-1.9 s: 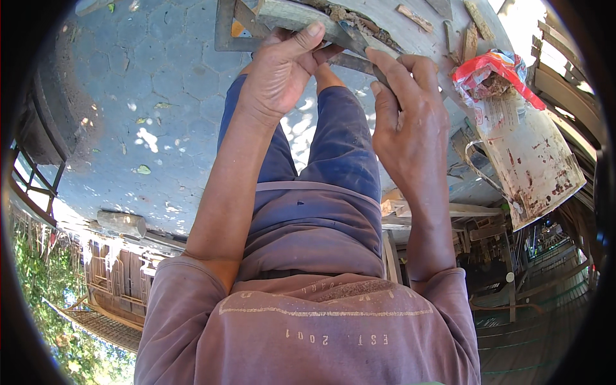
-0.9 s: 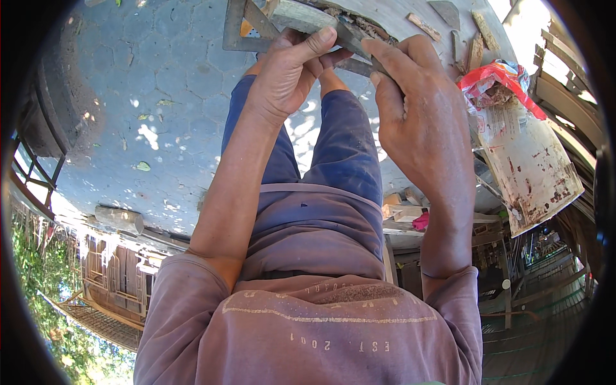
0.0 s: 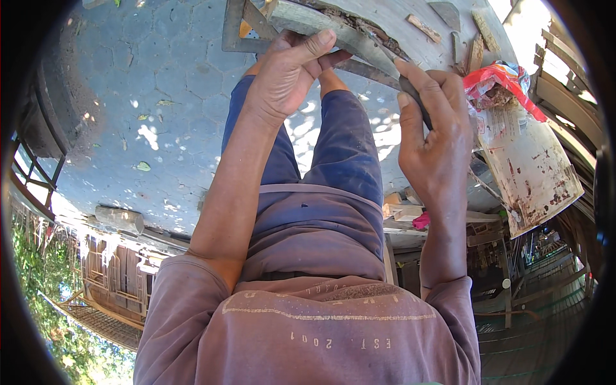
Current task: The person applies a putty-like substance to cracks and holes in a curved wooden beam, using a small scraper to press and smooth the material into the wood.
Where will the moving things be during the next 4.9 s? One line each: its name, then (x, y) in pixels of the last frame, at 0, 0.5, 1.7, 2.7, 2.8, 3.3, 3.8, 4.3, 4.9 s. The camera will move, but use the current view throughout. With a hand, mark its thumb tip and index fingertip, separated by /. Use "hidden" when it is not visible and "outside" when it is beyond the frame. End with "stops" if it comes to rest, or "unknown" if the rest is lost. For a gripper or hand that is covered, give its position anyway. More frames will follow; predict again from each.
small dark-handled scraper: (404, 81) (384, 71) (404, 84) (451, 30) (449, 25) (452, 34) stops
small wood sliver: (424, 28) (424, 28) (424, 28) (416, 28) (419, 27) (361, 29) (358, 28) (352, 23) (357, 23)
right hand: (407, 100)/(400, 67) (397, 96)/(385, 63) (412, 101)/(405, 68) (429, 44)/(436, 34) (428, 45)/(434, 36) (381, 47)/(383, 36) (376, 38)/(389, 39) (372, 32)/(388, 34) (418, 31)/(430, 29)

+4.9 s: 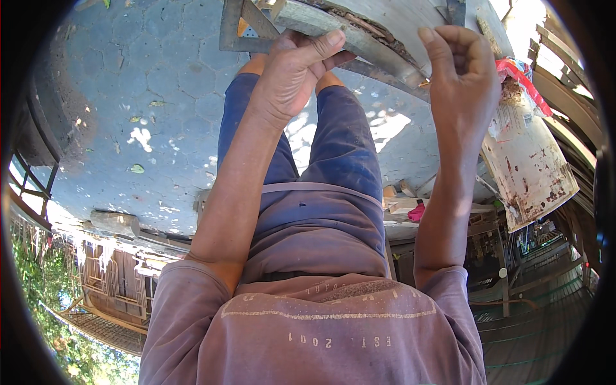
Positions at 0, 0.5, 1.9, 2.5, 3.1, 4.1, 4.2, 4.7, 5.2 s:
small dark-handled scraper: (456, 15) (460, 35) (382, 50) (411, 64) (406, 61) (403, 61) (404, 63) (415, 77) (408, 69)
right hand: (424, 33)/(435, 31) (452, 45)/(466, 38) (388, 62)/(405, 64) (416, 69)/(423, 73) (407, 68)/(412, 67) (408, 67)/(407, 52) (410, 69)/(409, 55) (408, 85)/(405, 73) (407, 70)/(412, 61)

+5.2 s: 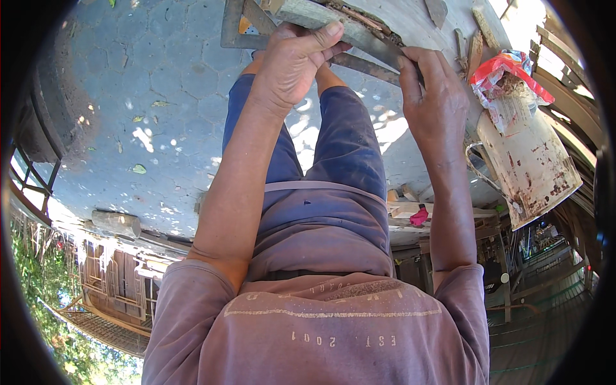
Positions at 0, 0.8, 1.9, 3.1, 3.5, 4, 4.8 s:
small dark-handled scraper: (404, 58) (413, 58) (392, 90) (353, 79) (348, 80) (336, 141) (361, 108)
long wooden block: (350, 31) (355, 30) (371, 31) (383, 80) (365, 65) (331, 115) (370, 100)
left hand: (334, 24)/(336, 4) (334, 23)/(337, 4) (334, 26)/(336, 3) (329, 14)/outside (320, 19)/(325, 7) outside outside
right hand: (405, 64)/(410, 55) (413, 61)/(418, 55) (387, 62)/(396, 73) (382, 48)/(374, 44) (376, 53)/(368, 49) (366, 132)/(356, 129) (392, 115)/(389, 100)

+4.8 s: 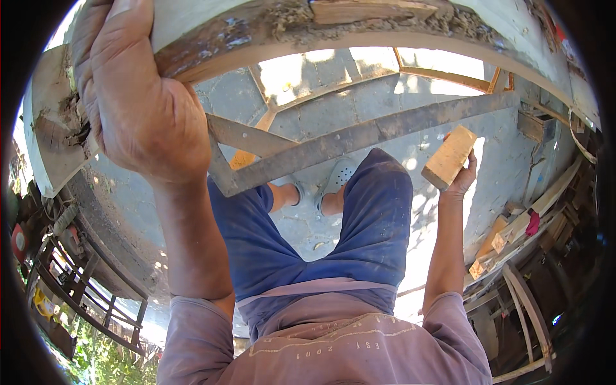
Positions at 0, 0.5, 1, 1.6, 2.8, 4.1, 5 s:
small dark-handled scraper: (436, 163) (433, 146) (412, 134) (416, 124) (384, 23) (407, 6) (366, 0)
long wooden block: (449, 157) (429, 137) (412, 127) (412, 149) stops
left hand: (134, 3)/outside (117, 48)/outside unknown
right hand: (472, 151)/(458, 135) (447, 138)/(440, 130) (424, 122)/(417, 125) (420, 121)/(414, 118) (400, 58)/(391, 24) (407, 36)/(388, 3) (374, 32)/outside

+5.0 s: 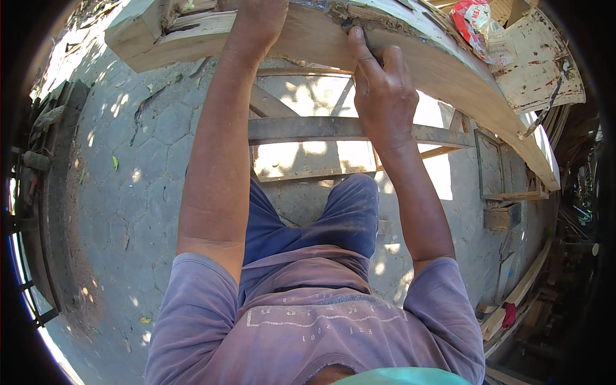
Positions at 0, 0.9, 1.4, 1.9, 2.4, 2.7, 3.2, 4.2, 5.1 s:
small dark-handled scraper: (364, 41) (349, 41) (370, 41) (377, 51) (389, 49) (400, 64) (399, 70) (388, 81) (401, 69)
right hand: (365, 68)/(350, 34) (352, 72)/(336, 35) (370, 71)/(355, 32) (377, 84)/(362, 46) (380, 73)/(373, 37) (388, 90)/(383, 55) (384, 93)/(378, 62) (379, 91)/(381, 75) (404, 63)/(394, 72)

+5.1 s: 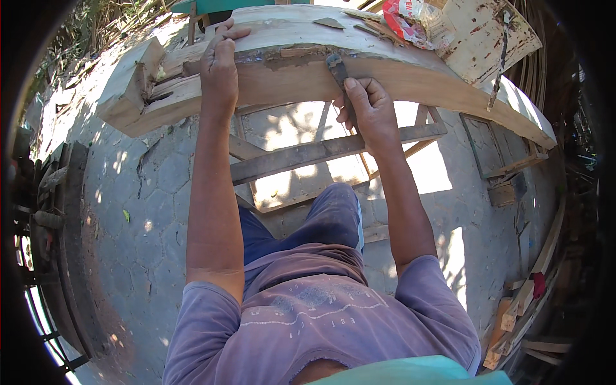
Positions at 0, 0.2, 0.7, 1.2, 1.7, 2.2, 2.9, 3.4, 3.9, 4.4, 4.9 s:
small dark-handled scraper: (344, 87) (361, 98) (349, 15) (354, 22) (359, 29) (359, 29) (359, 29) (359, 29) (359, 29) (359, 29) hidden
red and white plastic putty bag: (416, 21) (416, 21) (416, 21) (416, 21) (407, 16) (404, 19) (413, 26) (272, 75) (243, 152) (249, 144) (224, 141)
left hand: (226, 38)/(248, 28) (227, 39)/(249, 28) (231, 38)/(253, 31) (224, 36)/(251, 30) (218, 42)/(246, 32) (220, 43)/(244, 31) (221, 41)/(248, 29) (214, 113)/(193, 57) (208, 164)/(222, 145) (216, 154)/(235, 136) (202, 151)/(219, 135)
right hand: (349, 78)/(345, 89) (364, 89)/(359, 99) (345, 21)/(356, 20) (344, 8)/(348, 2) (420, 14)/(422, 11) (409, 26)/(410, 20) (426, 16)/(423, 10) (296, 82)/(291, 58) (254, 156)/(249, 145) (280, 114)/(280, 100) (349, 16)/(351, 10)

